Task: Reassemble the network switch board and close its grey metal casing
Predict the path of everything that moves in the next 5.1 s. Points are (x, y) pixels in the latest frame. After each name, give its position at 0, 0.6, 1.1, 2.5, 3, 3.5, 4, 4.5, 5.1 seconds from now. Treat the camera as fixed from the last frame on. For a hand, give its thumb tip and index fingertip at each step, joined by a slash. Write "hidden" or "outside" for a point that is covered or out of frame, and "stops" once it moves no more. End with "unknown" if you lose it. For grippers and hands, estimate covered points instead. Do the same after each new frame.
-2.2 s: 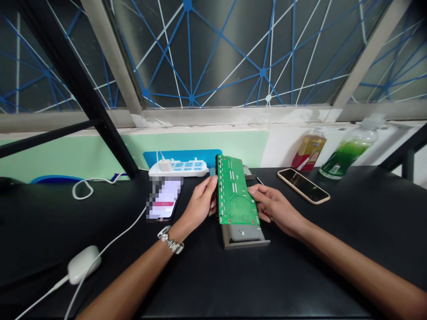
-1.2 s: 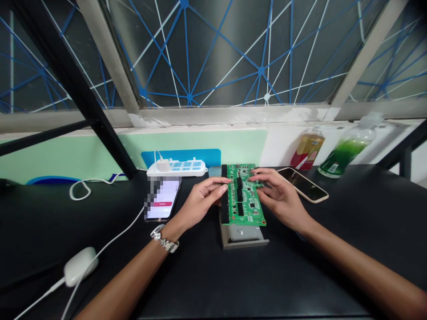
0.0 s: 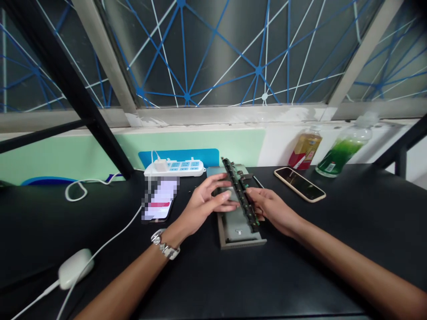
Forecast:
green circuit board: (242, 195) (239, 193) (246, 191) (245, 202) (251, 217) (238, 217) stops
blue-handled screwdriver: (258, 182) (258, 182) (258, 182) (258, 182) (258, 182) (258, 182) (265, 194) (292, 200) (302, 203)
left hand: (230, 194)/(228, 176) (232, 192)/(234, 180) (221, 197)/(226, 187) (227, 189)/(224, 196) (219, 196)/(222, 186) (219, 197)/(223, 186) (215, 191)/(218, 184) (208, 196)/(210, 194) (212, 183)/(216, 180)
right hand: (245, 189)/(247, 203) (243, 190)/(244, 193) (256, 190)/(255, 186) (243, 189)/(253, 200) (246, 200)/(256, 207) (233, 202)/(241, 207) (250, 200)/(256, 198) (297, 193)/(272, 192) (276, 193)/(267, 195)

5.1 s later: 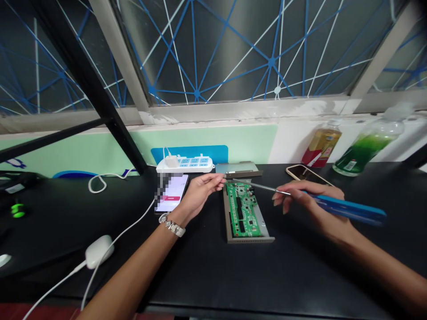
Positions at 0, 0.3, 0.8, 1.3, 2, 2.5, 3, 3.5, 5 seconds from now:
blue-handled screwdriver: (317, 199) (314, 202) (313, 203) (326, 186) (270, 145) (257, 144) (257, 143) (251, 144) (255, 142)
small screw: (225, 179) (230, 181) (230, 182) (239, 184) (245, 183) (245, 184) (244, 184) (244, 184) hidden
left hand: (222, 178)/(225, 176) (224, 179)/(229, 179) (227, 181)/(230, 180) (234, 183)/(239, 182) (235, 194)/(236, 182) (235, 195)/(236, 184) (235, 195)/(236, 185) (234, 195)/(236, 185) (248, 176)/(250, 176)
right hand: (288, 189)/(278, 191) (287, 194)/(278, 197) (287, 194)/(277, 196) (275, 187)/(270, 187) (252, 158)/(253, 168) (245, 165)/(247, 167) (245, 164)/(248, 165) (245, 166)/(245, 164) (247, 165)/(249, 163)

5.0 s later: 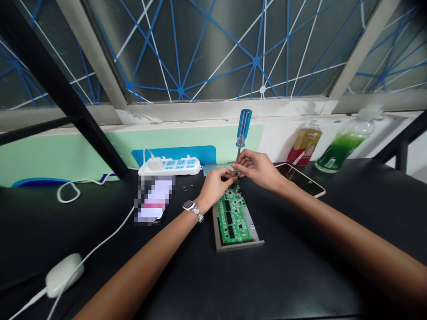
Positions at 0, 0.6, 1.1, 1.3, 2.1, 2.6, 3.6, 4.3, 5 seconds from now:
blue-handled screwdriver: (240, 144) (236, 144) (238, 144) (239, 145) (238, 145) (241, 144) (254, 144) (266, 145) (268, 146)
left hand: (236, 178)/(238, 178) (237, 176)/(238, 177) (237, 175)/(240, 175) (237, 175)/(241, 175) (237, 174)/(240, 176) (238, 175)/(241, 176) (201, 175)/(204, 174) (207, 178)/(206, 176) (209, 176)/(212, 175)
right hand: (235, 168)/(237, 165) (235, 167)/(236, 164) (236, 165)/(236, 164) (235, 166)/(235, 164) (235, 165)/(236, 162) (235, 148)/(237, 145) (236, 141)/(241, 152) (253, 133)/(253, 150) (256, 134)/(258, 151)

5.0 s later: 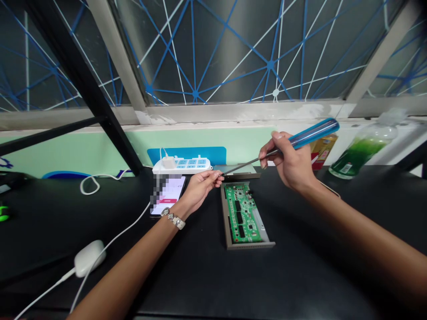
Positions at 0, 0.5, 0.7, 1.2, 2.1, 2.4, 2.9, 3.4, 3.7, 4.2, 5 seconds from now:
blue-handled screwdriver: (283, 148) (281, 149) (279, 149) (264, 145) (233, 148) (233, 146) (229, 146) stops
left hand: (221, 175)/(223, 174) (221, 174)/(224, 174) (221, 175)/(223, 175) (222, 176)/(224, 175) (234, 177)/(233, 178) stops
right hand: (272, 135)/(272, 152) (268, 137)/(269, 152) (265, 137)/(266, 153) (246, 136)/(249, 154) (226, 161)/(226, 158) (226, 162)/(228, 161) (226, 165)/(228, 165) (226, 167)/(226, 167) (226, 167)/(227, 168) (225, 165)/(227, 165) (226, 154)/(223, 149)

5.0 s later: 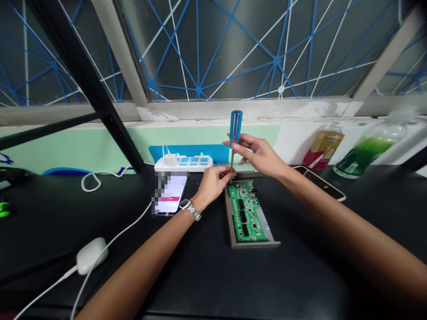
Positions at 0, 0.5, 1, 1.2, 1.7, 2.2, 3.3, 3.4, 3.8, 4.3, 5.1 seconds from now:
green circuit board: (248, 212) (248, 212) (248, 212) (248, 212) (248, 212) (259, 211) (246, 227) stops
grey metal casing tray: (250, 215) (250, 215) (250, 215) (250, 215) (250, 215) (263, 219) (248, 228) stops
blue-handled screwdriver: (234, 143) (234, 143) (235, 143) (234, 144) (288, 137) (309, 172) (249, 169) (259, 170) (278, 170) (278, 172) (299, 151)
small screw: hidden hidden hidden hidden hidden hidden hidden hidden (221, 186) (223, 187) (262, 193)
left hand: (235, 173)/(238, 174) (235, 174)/(240, 173) (235, 174)/(240, 174) (235, 174)/(240, 174) (221, 199)/(236, 194) (261, 235)/(247, 229) (202, 173)/(207, 170) (210, 184)/(215, 174) (220, 188)/(220, 190) (222, 189)/(222, 193) (245, 195)/(248, 186)
right hand: (231, 151)/(228, 145) (224, 145)/(227, 142) (225, 137)/(228, 137) (224, 135)/(227, 139) (296, 113)/(285, 121) (327, 153)/(320, 160) (264, 158)/(260, 163) (276, 158)/(270, 163) (296, 158)/(290, 163) (297, 159)/(290, 165) (277, 164)/(272, 175)

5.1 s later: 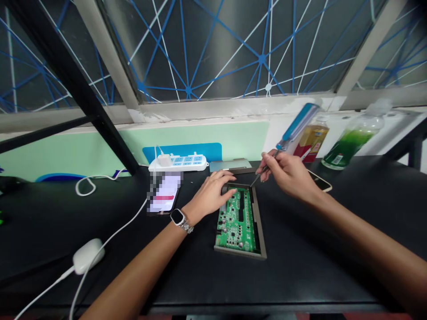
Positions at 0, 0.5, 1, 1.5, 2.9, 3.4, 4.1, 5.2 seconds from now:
blue-handled screwdriver: (282, 146) (273, 150) (260, 146) (257, 145) (260, 147) (258, 148) (256, 148) (256, 146)
left hand: (236, 191)/(239, 182) (237, 192)/(240, 186) (254, 179)/(252, 184) (253, 182)/(254, 180) (254, 181)/(254, 182) (254, 182)/(255, 182) (254, 181)/(256, 182) (253, 180)/(258, 180)
right hand: (262, 159)/(259, 171) (258, 160)/(256, 173) (249, 170)/(249, 171) (250, 169)/(247, 167) (250, 170)/(248, 169) (249, 170)/(249, 170) (249, 170)/(250, 170) (253, 149)/(256, 145)

